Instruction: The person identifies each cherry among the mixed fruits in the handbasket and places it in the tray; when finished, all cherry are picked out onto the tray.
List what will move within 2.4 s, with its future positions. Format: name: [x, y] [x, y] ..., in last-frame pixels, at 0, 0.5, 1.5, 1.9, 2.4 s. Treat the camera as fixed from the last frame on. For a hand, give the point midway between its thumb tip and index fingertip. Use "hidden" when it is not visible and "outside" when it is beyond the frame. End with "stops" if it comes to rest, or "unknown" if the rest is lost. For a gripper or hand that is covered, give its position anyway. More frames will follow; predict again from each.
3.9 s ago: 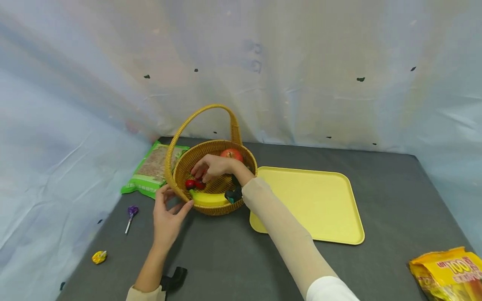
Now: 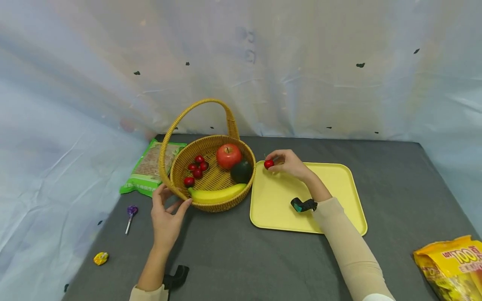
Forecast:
red cherry: [269, 164] [264, 170] [260, 173] stops
right hand: [264, 165] [258, 173] [258, 171] [262, 165] [221, 142]

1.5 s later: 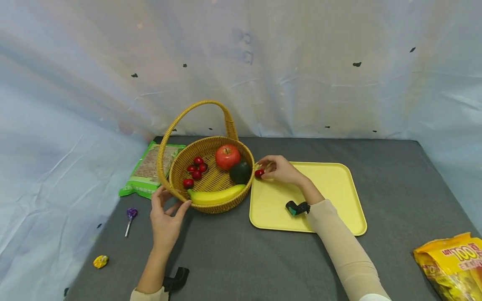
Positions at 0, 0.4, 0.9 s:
right hand: [257, 171] [261, 165] [219, 143]

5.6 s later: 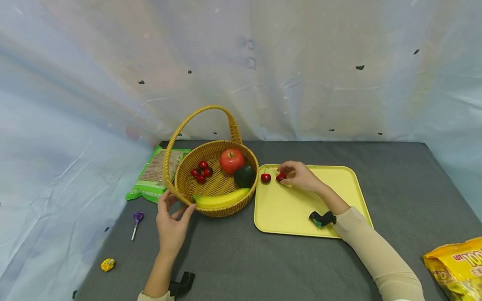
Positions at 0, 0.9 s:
right hand: [276, 177] [225, 157]

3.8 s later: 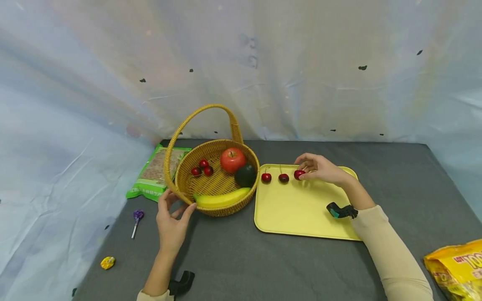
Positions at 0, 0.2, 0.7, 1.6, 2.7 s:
right hand: [294, 171] [298, 177] [298, 179] [302, 178] [205, 164]

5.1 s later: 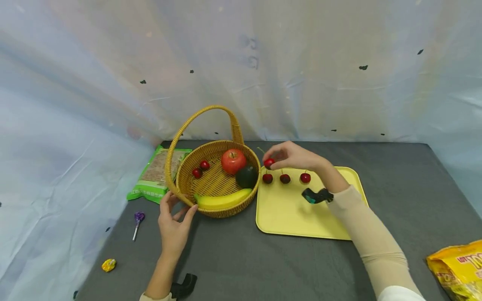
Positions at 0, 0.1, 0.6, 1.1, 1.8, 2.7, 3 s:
red cherry: hidden [290, 163] [325, 178] stops

